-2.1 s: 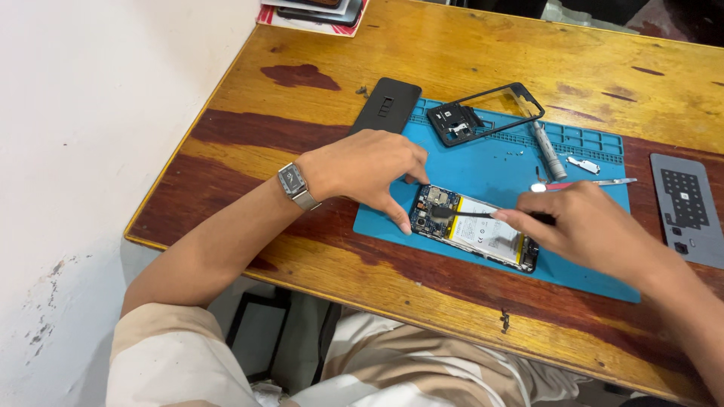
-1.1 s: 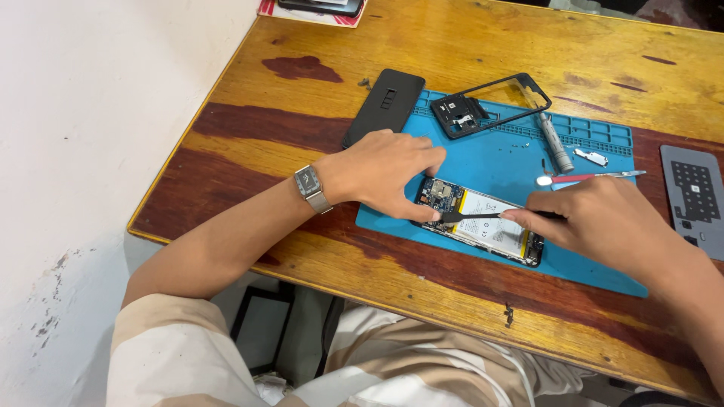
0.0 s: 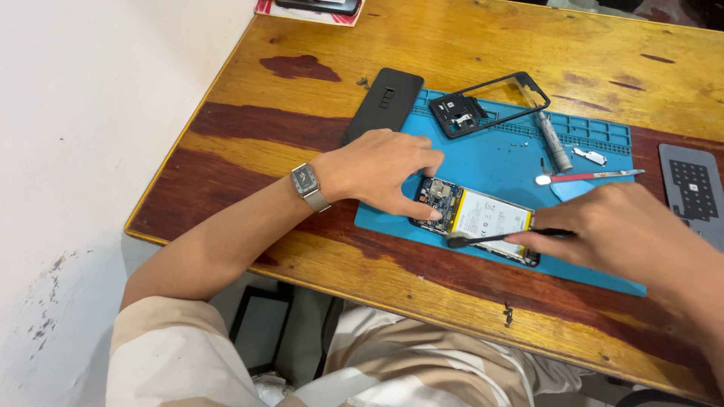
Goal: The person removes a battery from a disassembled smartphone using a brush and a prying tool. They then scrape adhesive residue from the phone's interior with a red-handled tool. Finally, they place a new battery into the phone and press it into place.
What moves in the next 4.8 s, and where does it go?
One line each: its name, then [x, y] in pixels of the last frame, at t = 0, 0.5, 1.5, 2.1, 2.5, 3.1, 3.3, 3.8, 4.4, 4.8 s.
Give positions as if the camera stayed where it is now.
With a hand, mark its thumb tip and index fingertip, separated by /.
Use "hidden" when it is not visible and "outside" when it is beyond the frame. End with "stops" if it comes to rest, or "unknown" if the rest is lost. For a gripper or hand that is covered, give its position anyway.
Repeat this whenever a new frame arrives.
black cleaning brush: [505, 236] [466, 230] [468, 193] [521, 186] [533, 190] [586, 192] [583, 212] [586, 215] [595, 211] [635, 180]
left hand: [432, 219]/[417, 177] [431, 183]/[410, 179] [416, 231]/[438, 183] [411, 233]/[438, 191] [426, 229]/[435, 191] [436, 240]/[452, 180] [432, 240]/[453, 181] [433, 241]/[448, 186] [429, 244]/[441, 186] [429, 242]/[441, 184]
right hand: [519, 247]/[534, 229] [477, 239]/[504, 229] [478, 203]/[502, 201] [533, 194]/[553, 200] [541, 197]/[542, 192] [591, 196]/[622, 208] [587, 210]/[634, 223] [586, 214]/[632, 229] [593, 188]/[608, 188] [590, 163]/[593, 148]

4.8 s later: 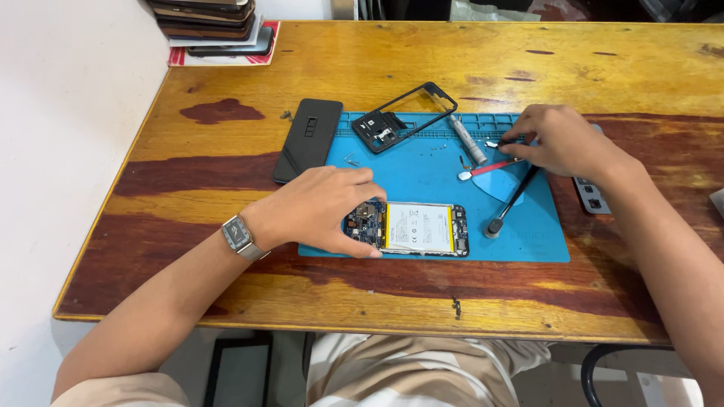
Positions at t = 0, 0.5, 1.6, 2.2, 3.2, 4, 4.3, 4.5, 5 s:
small silver phone component: [497, 145] [501, 147] [455, 231] [459, 232] [457, 235] stops
left hand: [373, 256]/[376, 198] [373, 257]/[377, 198] [434, 281]/[441, 244] [438, 287]/[457, 255] [435, 284]/[448, 242] [436, 282]/[457, 245] [435, 281]/[458, 244] [436, 283]/[456, 246] [432, 280]/[450, 237]
right hand: [507, 153]/[508, 139] [513, 155]/[509, 143] [455, 239]/[452, 223] [461, 242]/[456, 220] [460, 251]/[458, 225] [468, 242]/[454, 235] [484, 259]/[456, 244] [491, 262]/[463, 250] [484, 261]/[465, 246]

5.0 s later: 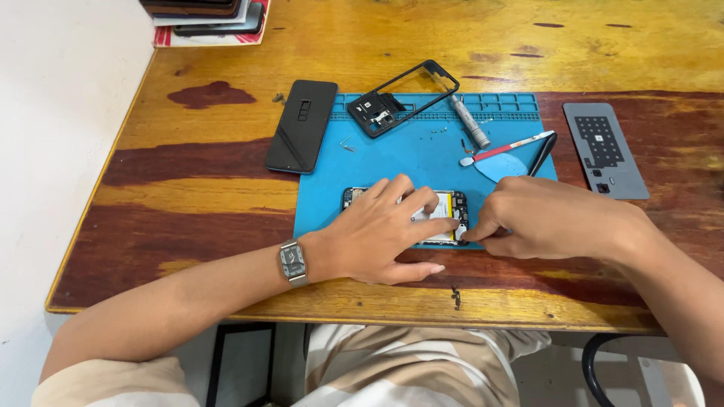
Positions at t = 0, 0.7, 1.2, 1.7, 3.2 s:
left hand: [434, 271]/[452, 227] [435, 278]/[465, 230] [439, 287]/[455, 234] [436, 278]/[453, 206] [362, 248]/[361, 189]
right hand: [487, 251]/[467, 237] [521, 162]/[505, 147] [518, 156]/[509, 143] [518, 159]/[508, 144] [500, 166]/[504, 150]

